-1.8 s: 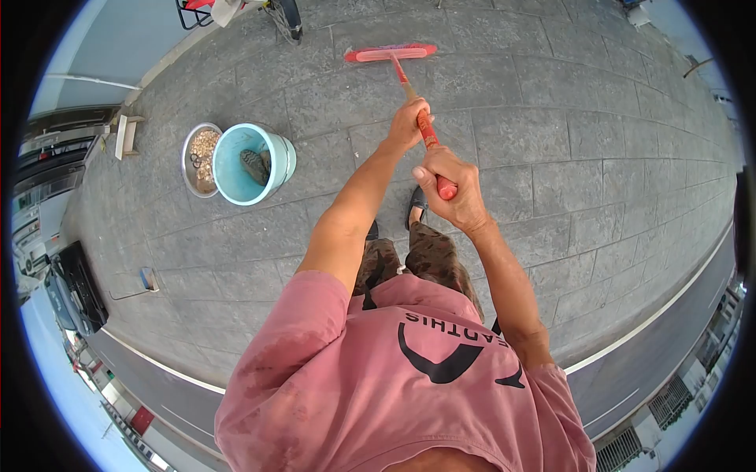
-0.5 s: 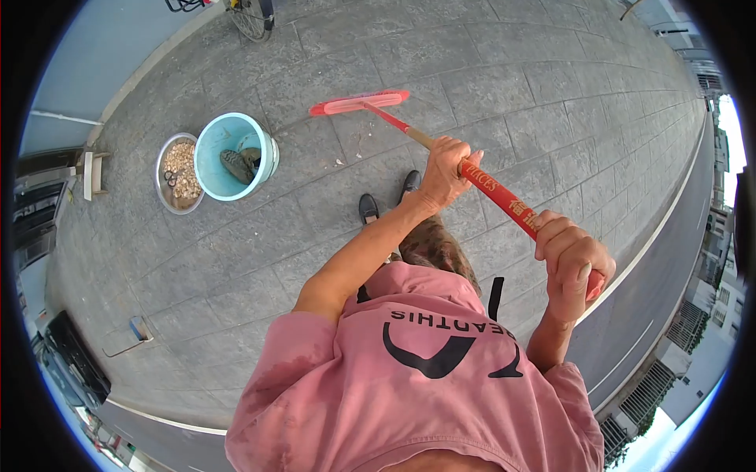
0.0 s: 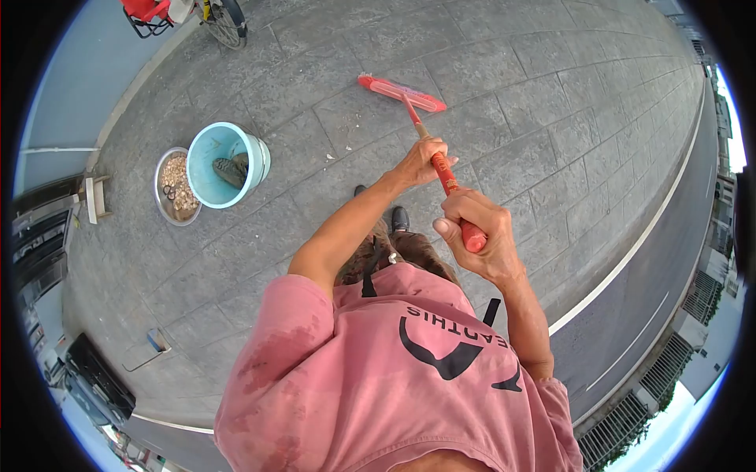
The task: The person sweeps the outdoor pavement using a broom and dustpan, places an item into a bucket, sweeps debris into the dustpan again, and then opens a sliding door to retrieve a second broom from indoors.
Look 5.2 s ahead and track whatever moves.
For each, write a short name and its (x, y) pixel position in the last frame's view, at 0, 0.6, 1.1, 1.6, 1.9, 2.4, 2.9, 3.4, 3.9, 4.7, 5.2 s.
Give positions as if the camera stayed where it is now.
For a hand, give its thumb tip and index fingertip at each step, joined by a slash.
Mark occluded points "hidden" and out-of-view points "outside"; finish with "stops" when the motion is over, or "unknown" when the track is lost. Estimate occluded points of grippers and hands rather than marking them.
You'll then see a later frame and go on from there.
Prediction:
red broom: (422, 130) (376, 177) (335, 293) (280, 316) (280, 338) (247, 341) (224, 350) (200, 337) (177, 363) (205, 366) (179, 384)
left hand: (453, 163)/(434, 160) (421, 166)/(404, 177) (408, 262)/(390, 270) (341, 298)/(327, 301) (361, 324)/(346, 326) (304, 313)/(292, 317) (283, 323)/(276, 318) (249, 317)/(247, 311) (213, 349)/(210, 343) (239, 356)/(240, 354) (215, 375)/(215, 373)
right hand: (432, 228)/(452, 225) (410, 277)/(429, 274) (389, 401)/(409, 391) (300, 400)/(312, 399) (312, 465)/(333, 452) (242, 410)/(260, 404) (211, 444)/(231, 428) (180, 396)/(192, 387) (167, 419)/(175, 409) (198, 412)/(202, 412) (185, 437)/(191, 438)

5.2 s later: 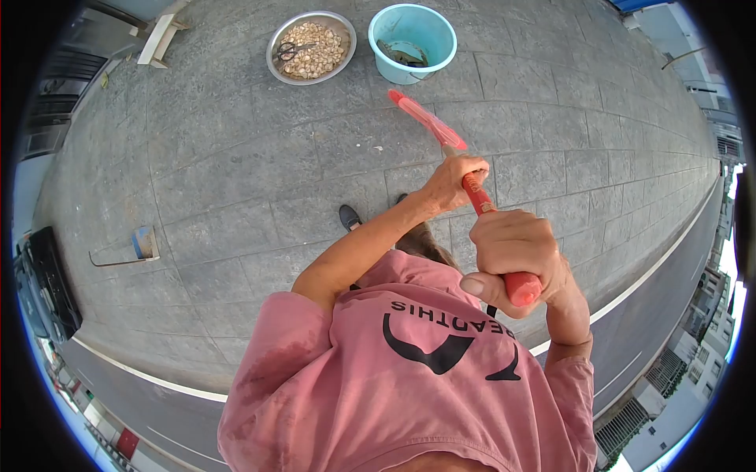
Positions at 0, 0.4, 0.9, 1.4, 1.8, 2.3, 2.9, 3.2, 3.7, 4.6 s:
red broom: (450, 152) (337, 168) (340, 154) (197, 164) (218, 124) (210, 116) (116, 161) (110, 170) (64, 167) (70, 197)
left hand: (484, 177)/(481, 176) (375, 188)/(372, 184) (407, 138)/(408, 129) (243, 138)/(237, 145) (314, 59)/(309, 59) (273, 94)/(271, 103) (160, 111)/(161, 113) (148, 132)/(149, 134) (95, 141)/(92, 140) (86, 175)/(85, 177)
right hand: (463, 285)/(500, 273) (328, 280)/(366, 265) (288, 155)/(333, 168) (147, 119)/(171, 136) outside (130, 95)/(157, 95) (51, 112)/(66, 117) (57, 152)/(69, 149) unknown

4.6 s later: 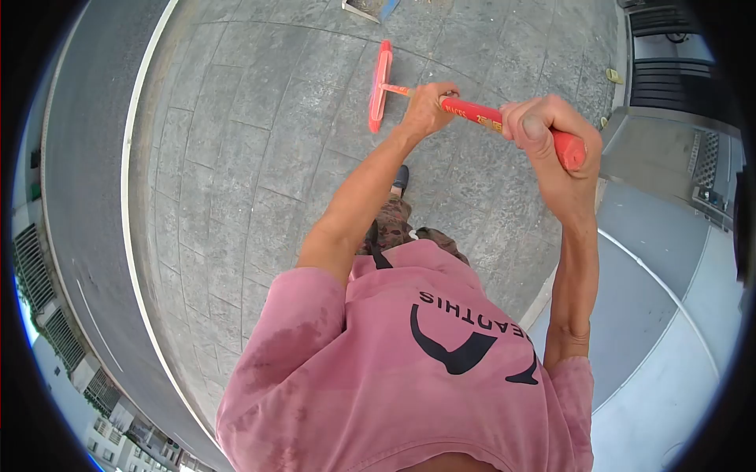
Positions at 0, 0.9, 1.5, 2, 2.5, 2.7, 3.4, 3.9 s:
red broom: (419, 94) outside (547, 3) outside outside outside outside outside
left hand: (454, 105)/(457, 95) (524, 5)/outside (553, 15)/(553, 12) outside outside outside outside outside
right hand: (530, 114)/(536, 144) outside outside outside unknown

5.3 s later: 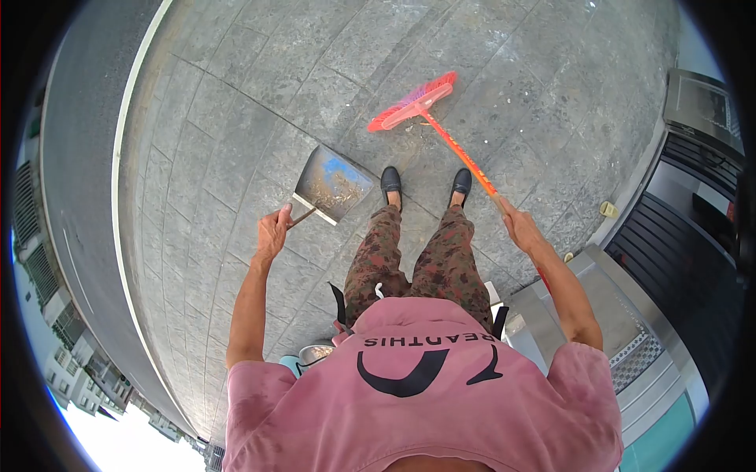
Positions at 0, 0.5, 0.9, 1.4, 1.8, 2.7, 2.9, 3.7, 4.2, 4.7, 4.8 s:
red broom: (489, 189) (474, 172) (515, 185) (481, 224) (474, 231) (434, 285) (455, 283) (416, 308) (411, 296) (424, 264) (418, 262)
long-handled blue metal dustpan: (331, 185) (327, 190) (345, 169) (377, 161) (380, 164) (373, 170) (374, 170) (358, 188) (356, 190) (346, 198) (342, 201)
left hand: (288, 207)/(287, 225) (298, 227)/(297, 242) (345, 214)/(331, 226) (391, 176)/(373, 187) (411, 138)/(390, 152) (408, 145)/(387, 157) (392, 188)/(372, 199) (383, 168)/(363, 179) (377, 171)/(359, 181) (338, 211)/(327, 224) (334, 211)/(324, 224)
right hand: (506, 217)/(502, 195) (486, 189)/(478, 170) (522, 208)/(521, 191) (488, 253)/(491, 234) (470, 252)/(477, 235) (436, 310)/(446, 290) (451, 310)/(455, 299) (417, 332)/(426, 312) (411, 317)/(417, 299) (425, 286)/(432, 271) (418, 284)/(425, 266)

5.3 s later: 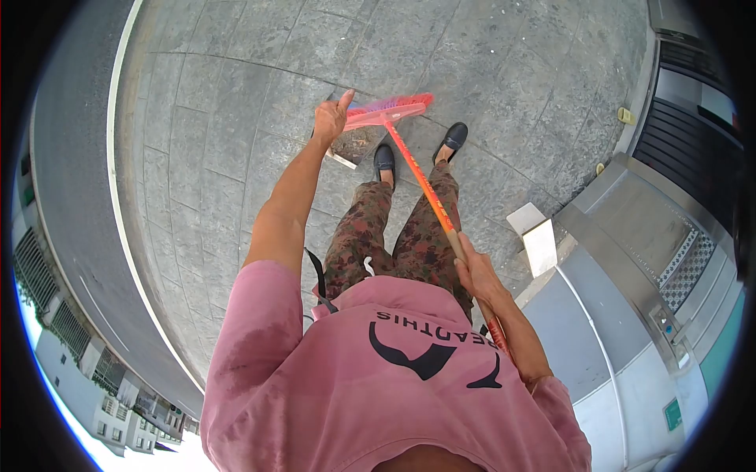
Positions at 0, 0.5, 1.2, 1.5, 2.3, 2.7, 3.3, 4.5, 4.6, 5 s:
red broom: (449, 230) (446, 222) (450, 197) (463, 224) (409, 297) (418, 246) (400, 268) (360, 325) (358, 336) (366, 299)
long-handled blue metal dustpan: (352, 140) (352, 144) (342, 198) (348, 215) (340, 224) (336, 231) (320, 249) (297, 276) (296, 277) (287, 287)
left hand: (351, 93)/(342, 113) (348, 97)/(340, 118) (320, 195)/(314, 211) (320, 205)/(314, 224) (327, 197)/(323, 208) (325, 197)/(321, 205) (296, 228)/(298, 241) (280, 258)/(282, 265) (280, 264)/(281, 268) (274, 285)/(275, 289)
right hand: (462, 262)/(466, 230) (454, 248)/(454, 222) (461, 215)/(458, 197) (469, 251)/(472, 231) (418, 319)/(419, 300) (418, 263)/(425, 244) (404, 289)/(409, 270) (366, 342)/(368, 327) (365, 351)/(366, 336) (368, 317)/(372, 302)

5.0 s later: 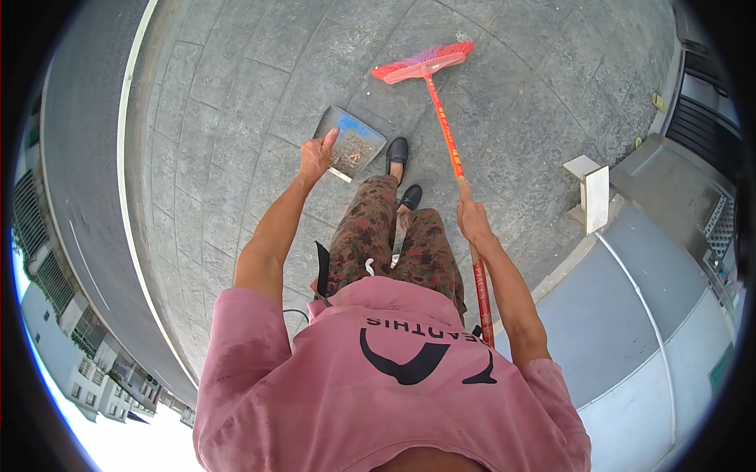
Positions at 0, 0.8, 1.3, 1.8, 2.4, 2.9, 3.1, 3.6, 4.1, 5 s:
red broom: (459, 178) (455, 234) (403, 269) (379, 269) (380, 338) (419, 358) (436, 352) (489, 338) (584, 276) (670, 181)
long-handled blue metal dustpan: (351, 144) (329, 207) (319, 233) (319, 234) (327, 246) (339, 251) (345, 241) (408, 239) (538, 177) (648, 115)
left hand: (335, 131)/(328, 150) (304, 203)/(301, 218) (307, 217)/(304, 222) (303, 210)/(301, 223) (294, 228)/(292, 243) (290, 244)/(285, 253) (297, 231)/(291, 241) (336, 216)/(335, 230) (540, 120)/(512, 143) (648, 101)/(635, 104)
right hand: (459, 205)/(467, 184) (456, 259)/(463, 236) (402, 288)/(408, 271) (381, 290)/(386, 273) (379, 355)/(384, 340) (405, 368)/(420, 356) (420, 365)/(432, 355) (477, 349)/(482, 338) (574, 293)/(580, 276) (667, 187)/(669, 182)

